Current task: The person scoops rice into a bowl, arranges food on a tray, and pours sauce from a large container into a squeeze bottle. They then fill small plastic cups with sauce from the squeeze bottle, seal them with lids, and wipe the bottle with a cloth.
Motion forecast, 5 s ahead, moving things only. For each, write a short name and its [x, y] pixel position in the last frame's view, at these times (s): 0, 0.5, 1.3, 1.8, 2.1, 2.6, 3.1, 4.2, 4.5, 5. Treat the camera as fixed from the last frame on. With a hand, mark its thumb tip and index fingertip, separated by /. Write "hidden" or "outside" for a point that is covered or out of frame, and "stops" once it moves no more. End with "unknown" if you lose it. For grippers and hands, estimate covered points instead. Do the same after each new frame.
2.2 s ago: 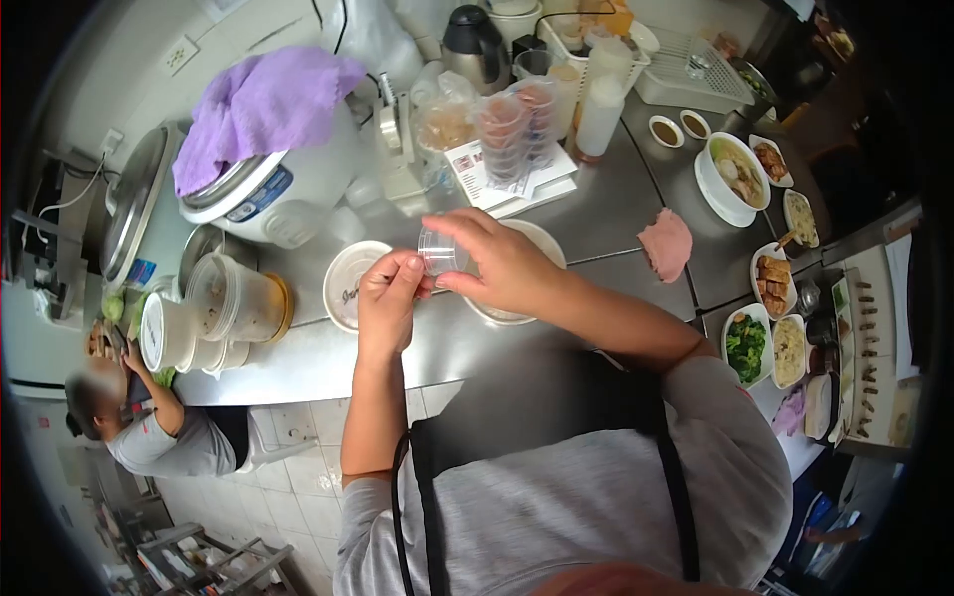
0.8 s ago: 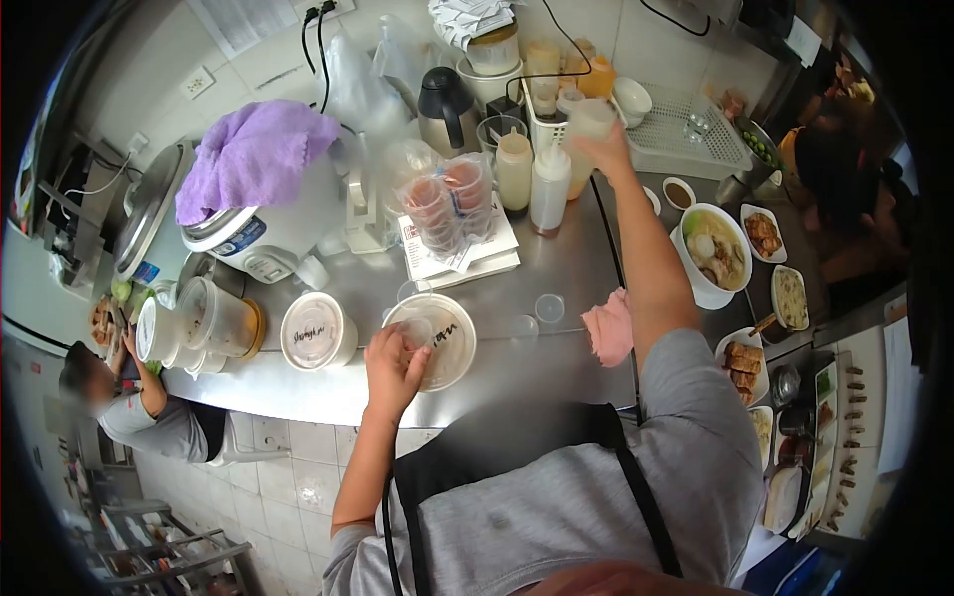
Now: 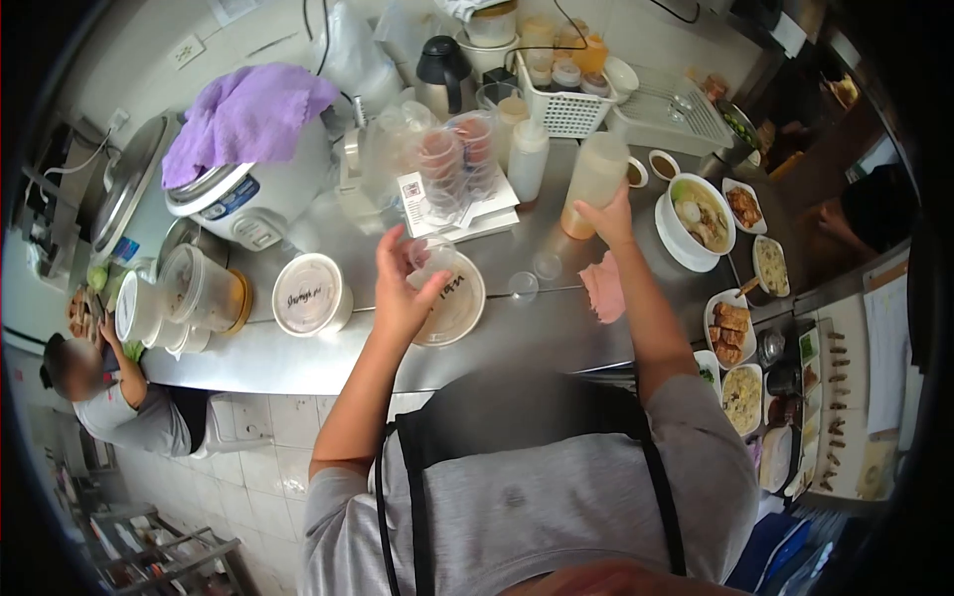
small clear sauce cup with hinged lid: [429, 265] [455, 258] [474, 242] [482, 232] [491, 221] [500, 197] [491, 205] [483, 263] [452, 284] [442, 285]
large translucent squeeze bottle: [593, 185] [552, 191] [590, 168] [593, 167] [606, 175] [579, 134] [593, 133] [588, 139] stops
left hand: [448, 275]/[398, 228] [475, 277]/[433, 215] [486, 264]/[456, 212] [497, 251]/[470, 207] [506, 240]/[485, 200] [510, 214]/[489, 177] [498, 223]/[475, 184] [489, 290]/[470, 239] [464, 305]/[441, 255] [426, 266]/[434, 256]
right hand: [578, 204]/[607, 164] [561, 195]/[518, 185] [578, 179]/[542, 171] [608, 174]/[564, 150] [617, 176]/[585, 156] [598, 172]/[618, 127] [587, 144]/[623, 132] [524, 204]/[505, 230] [450, 247]/[446, 283] [434, 257]/[439, 281]

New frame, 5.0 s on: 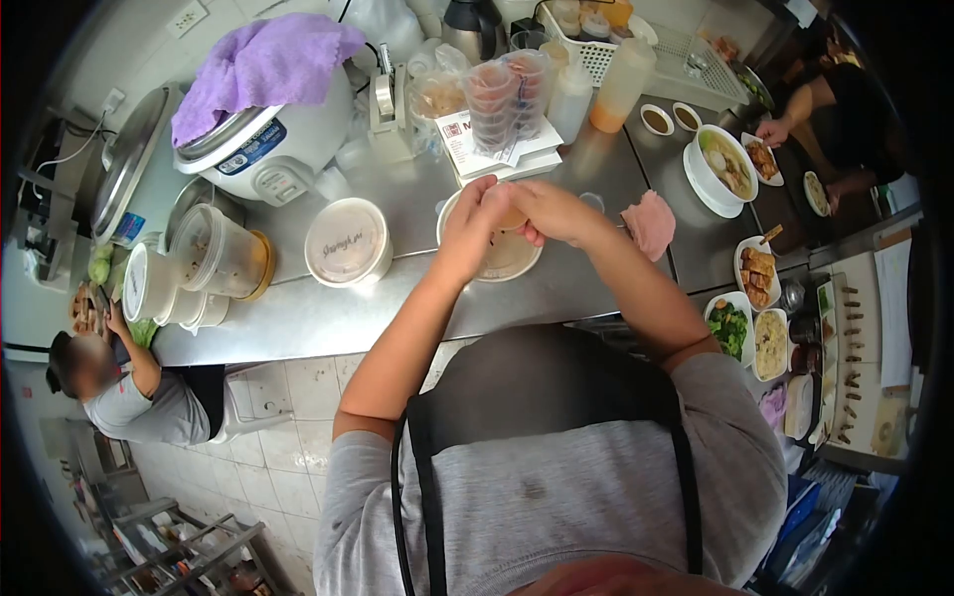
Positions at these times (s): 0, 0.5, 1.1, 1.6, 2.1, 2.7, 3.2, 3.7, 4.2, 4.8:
small clear sauce cup with hinged lid: [510, 215] [507, 203] [465, 201] [277, 300] hidden hidden [296, 285] stops
left hand: [503, 190]/[499, 186] [492, 155]/[497, 185] [452, 162]/[452, 195] [264, 278]/[282, 295] [304, 261]/[284, 253] [287, 250]/[274, 252] [286, 314]/[264, 320] [434, 485]/[437, 490] [375, 535]/[381, 537] [322, 575]/[330, 575]
right hand: [501, 185]/[501, 213] [511, 170]/[504, 201] [612, 156]/[610, 158] [590, 224]/[609, 200] [591, 221]/[606, 200] [587, 231]/[609, 205] [566, 224]/[564, 196] [608, 141]/[618, 120] [228, 362]/[208, 337] [131, 454]/[128, 452]

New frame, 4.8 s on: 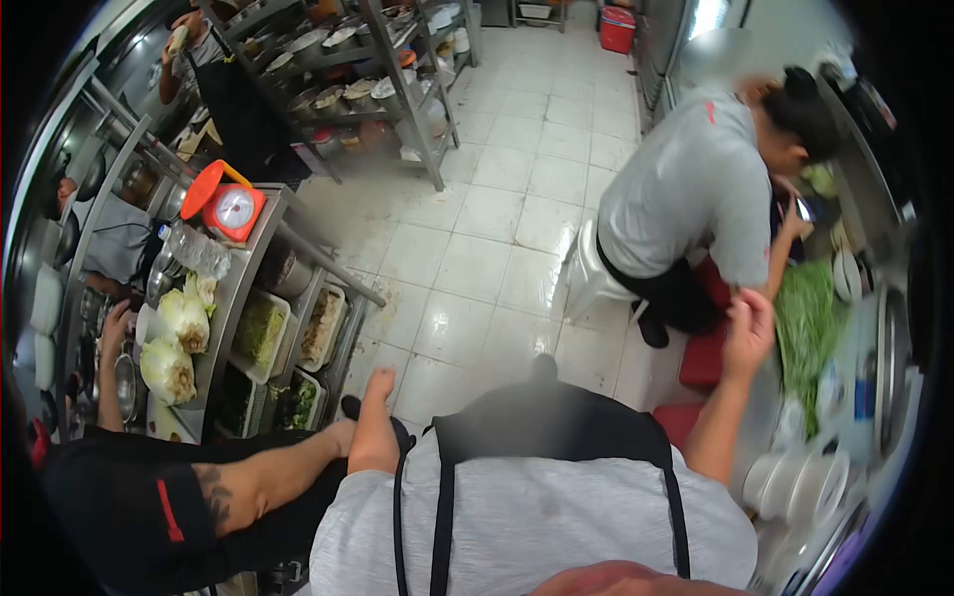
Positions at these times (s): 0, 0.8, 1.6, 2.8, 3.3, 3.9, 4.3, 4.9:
large clear container of red sauce: hidden hidden hidden [427, 86] [335, 218] [365, 440] [427, 563] outside
orange lid labeled SS SAUCE: hidden hidden hidden [411, 80] [307, 195] [334, 463] outside outside
left hand: [391, 374]/[387, 376] [368, 217]/[354, 212] [373, 7]/[353, 5] [378, 126]/[374, 143] [337, 262]/[342, 281] [539, 358]/[538, 361] [587, 500]/[590, 498] outside
right hand: [739, 302]/[742, 291] [474, 102]/[478, 109] [406, 62]/[406, 66] [425, 71]/[424, 75] [308, 175]/[305, 184] [300, 444]/[303, 443] [371, 587]/[375, 583] outside

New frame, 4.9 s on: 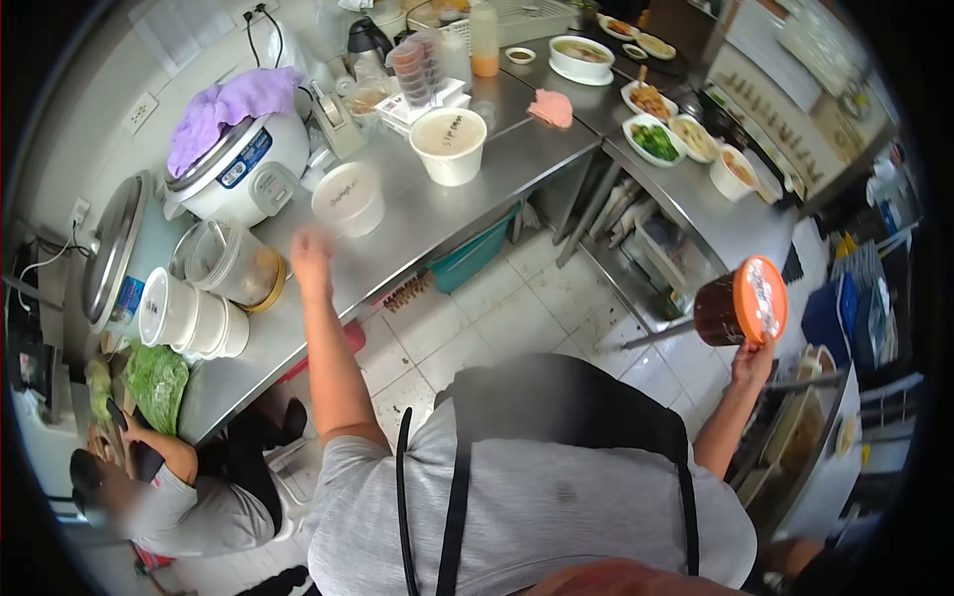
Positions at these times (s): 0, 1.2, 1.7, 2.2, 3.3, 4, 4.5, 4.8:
large clear container of red sauce: [727, 308] [765, 247] [772, 225] [775, 217] stops
orange lid labeled SS SAUCE: [760, 299] [787, 232] [795, 207] stops
orange squeeze bottle: hidden [439, 14] outside [787, 200] [776, 206] stops
small orange bottle cap: hidden hidden outside [776, 197] [780, 214] [749, 272] stops
left hand: [319, 227]/[322, 226] [447, 0]/outside outside [785, 210]/[796, 177] [776, 212]/[790, 202] [772, 192]/[782, 191] [784, 215]/[776, 184] [792, 216]/[790, 178]
right hand: [767, 329]/[764, 331] [790, 252]/[785, 253] [800, 223]/[792, 224] [792, 191]/[798, 196] [793, 208]/[792, 198] [765, 269]/[761, 251] [802, 182]/[807, 189] [786, 177]/[791, 180]

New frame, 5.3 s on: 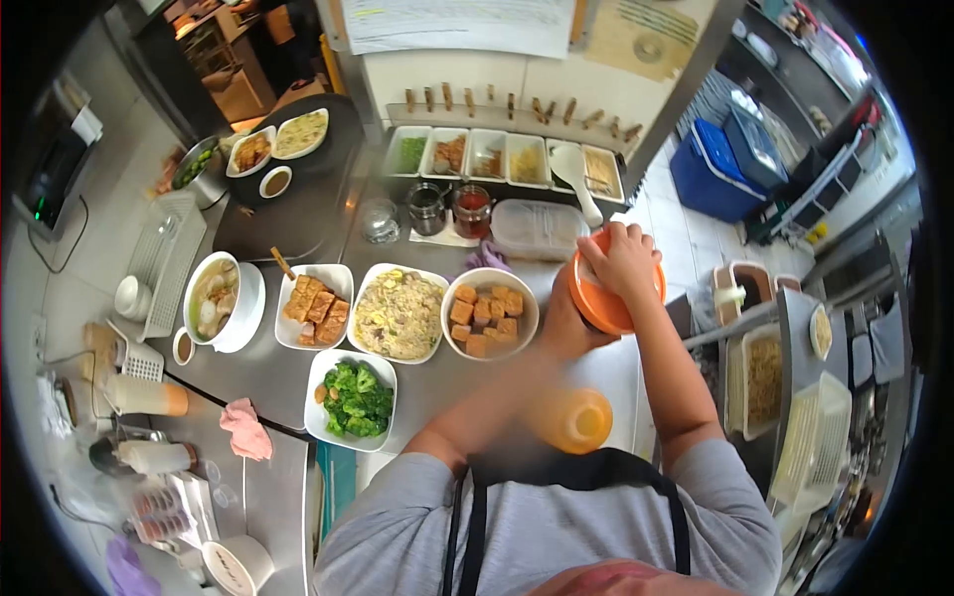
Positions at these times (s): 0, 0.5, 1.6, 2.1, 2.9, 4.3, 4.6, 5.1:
right hand: [583, 243]/[608, 231] [581, 237]/[614, 224] [577, 243]/[607, 228] [570, 242]/[602, 228] [561, 240]/[592, 226] [595, 225]/[608, 218] [586, 230]/[609, 225] [633, 238]/[643, 245]

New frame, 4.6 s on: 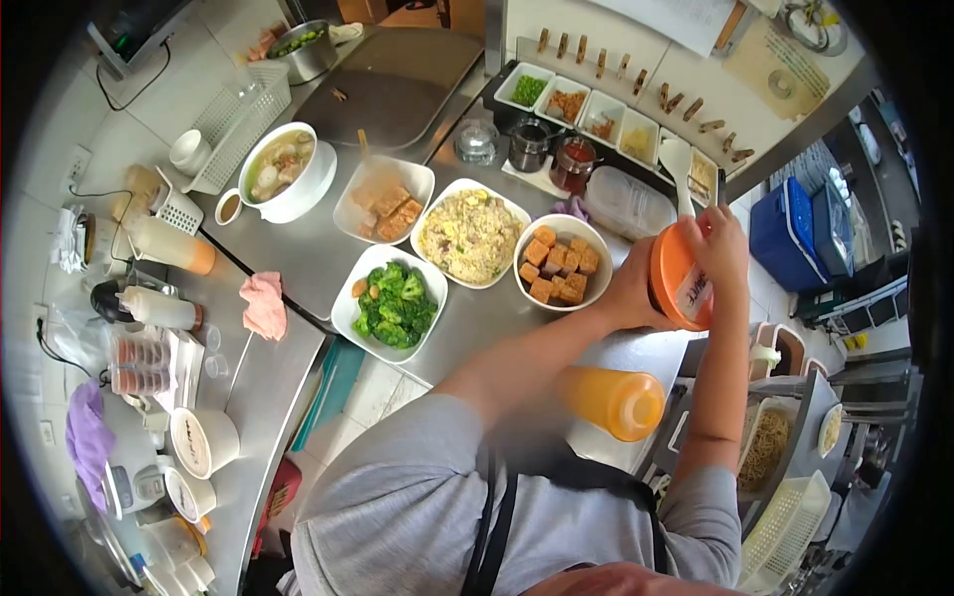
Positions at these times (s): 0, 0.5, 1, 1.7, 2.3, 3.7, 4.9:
large clear container of red sauce: [662, 280] [666, 288] [682, 283] [677, 287] [677, 287] [741, 337] [752, 374]
orange lid labeled SS SAUCE: [687, 274] [691, 274] [719, 259] [673, 389] [654, 406] stops
left hand: [680, 322]/[665, 237] [681, 329]/[670, 239] [675, 327]/[673, 243] [669, 249]/[644, 215] [661, 203]/[653, 209] [730, 200]/[761, 246] [775, 216]/[805, 264]
right hand: [686, 220]/[707, 225] [721, 248]/[726, 260] [766, 244]/[756, 250] [650, 415]/[664, 410] [671, 417]/[674, 407] [796, 373]/[781, 327] unknown

